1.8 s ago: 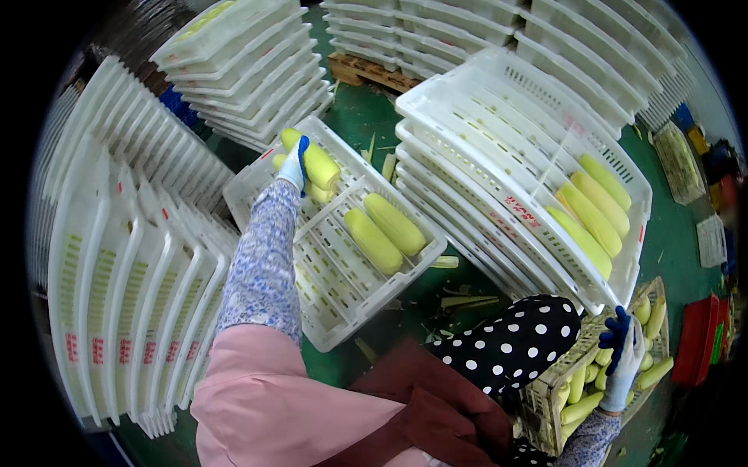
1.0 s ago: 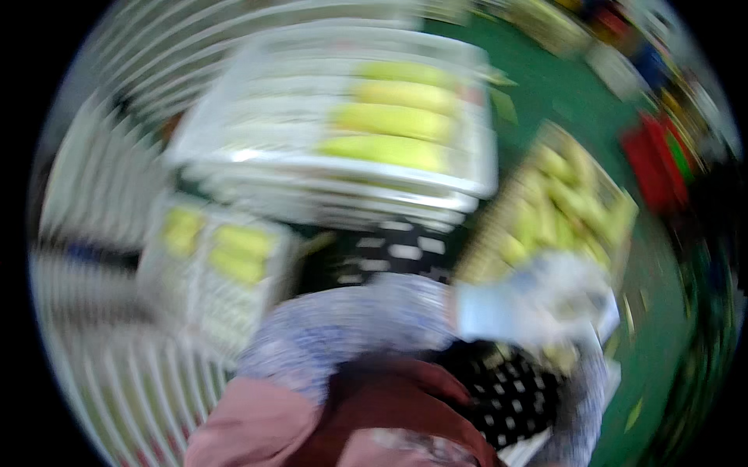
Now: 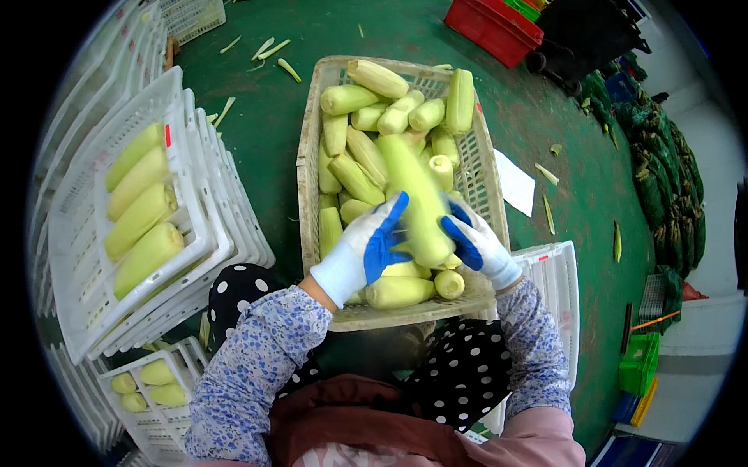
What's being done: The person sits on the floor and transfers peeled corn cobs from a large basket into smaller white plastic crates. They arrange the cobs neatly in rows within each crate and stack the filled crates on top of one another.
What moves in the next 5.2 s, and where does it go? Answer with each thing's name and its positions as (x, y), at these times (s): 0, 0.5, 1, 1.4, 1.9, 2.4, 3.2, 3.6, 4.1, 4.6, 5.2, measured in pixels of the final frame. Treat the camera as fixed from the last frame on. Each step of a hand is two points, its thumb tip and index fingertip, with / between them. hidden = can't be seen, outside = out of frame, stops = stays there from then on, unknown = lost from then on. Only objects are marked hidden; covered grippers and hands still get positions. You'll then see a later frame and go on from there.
peeled corn cob: (415, 198) (364, 220) (379, 243) (300, 343) (150, 453) (158, 428) stops
peeled corn cob: (438, 234) (423, 224) (434, 271) (378, 330) (111, 420) (137, 413) stops
peeled corn cob: (455, 227) (455, 227) (455, 227) (455, 227) (455, 227) (455, 227) (455, 227) (455, 227) (451, 231) (410, 271) (161, 379)
left hand: (391, 200)/(402, 203) (395, 227)/(375, 209) (399, 276)/(374, 227) (292, 311)/(325, 267) (157, 452)/(143, 403) (159, 430)/(144, 415) (248, 357)/(232, 339) (359, 216)/(365, 204) (395, 229)/(397, 215) (422, 282)/(399, 220) (157, 382)/(177, 333)
right hand: (449, 211)/(445, 198) (422, 220)/(446, 194) (433, 279)/(441, 207) (391, 279)/(391, 198) (116, 391)/(90, 353) (230, 185)/(219, 157) (462, 226)/(472, 225) (466, 222)/(480, 209) (442, 219)/(466, 185) (406, 306)/(452, 226) (392, 245)/(386, 239)

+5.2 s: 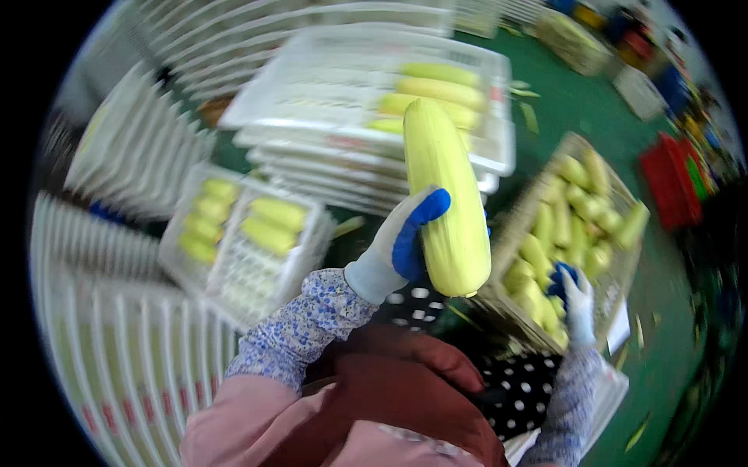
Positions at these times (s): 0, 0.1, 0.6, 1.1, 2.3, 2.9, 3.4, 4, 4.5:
peeled corn cob: (446, 196) (362, 199) (258, 256) (280, 256) (262, 253) stops
peeled corn cob: hidden hidden hidden (554, 267) (528, 223) (527, 222) (497, 348) (354, 197) (249, 259)
peeled corn cob: hidden hidden hidden hidden (586, 239) (584, 264) (572, 318) (389, 232) (250, 286)
left hand: (440, 194)/(470, 190) (354, 201)/(378, 191) (263, 252)/(260, 263) (288, 234)/(281, 227) (572, 208)/(569, 206) (564, 233)/(560, 211) (498, 361)/(539, 331) (282, 176)/(357, 153) (229, 242)/(244, 243)
right hand: (567, 272)/(561, 268) (566, 278)/(560, 274) (559, 289)/(554, 287) (544, 290)/(547, 292) (564, 242)/(569, 231) (581, 267)/(569, 260) (544, 333)/(563, 280) (552, 145)/(494, 194) (566, 207)/(546, 211)

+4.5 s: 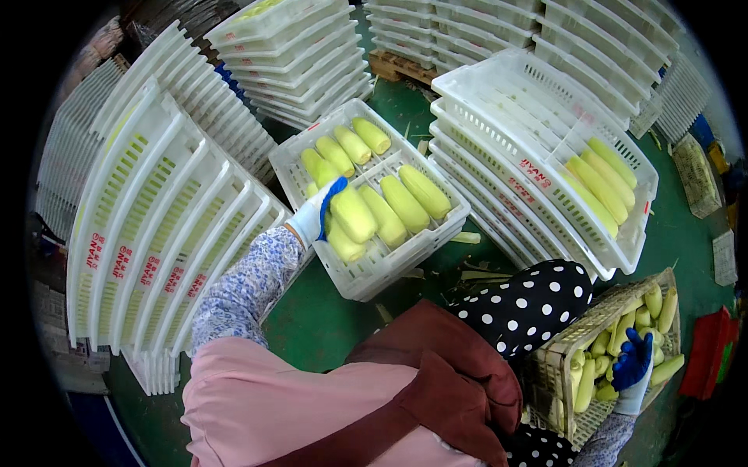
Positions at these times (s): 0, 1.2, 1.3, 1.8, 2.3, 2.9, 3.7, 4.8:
peeled corn cob: (337, 232) hidden hidden hidden hidden (313, 234) (313, 234) hidden
peeled corn cob: hidden (567, 413) (567, 408) (582, 417) (639, 366) (625, 363) (643, 311) (551, 111)
peeled corn cob: hidden hidden hidden (584, 397) (579, 417) (649, 405) (661, 358) (536, 120)
peeled corn cob: hidden (554, 404) (554, 404) (554, 404) (554, 404) (554, 404) hidden (577, 430)
left hand: (343, 180)/(355, 190) (644, 345)/(640, 354) (644, 347)/(638, 354) (626, 353)/(612, 359) (646, 379)/(645, 361) (644, 325)/(644, 364) (655, 307)/(661, 282) (653, 384)/(645, 387)
right hand: (650, 336)/(632, 330) (545, 417)/(563, 399) (545, 412)/(561, 391) (581, 424)/(600, 405) (559, 402)/(586, 389) (614, 441)/(637, 437) (656, 365)/(675, 342) (553, 424)/(565, 420)

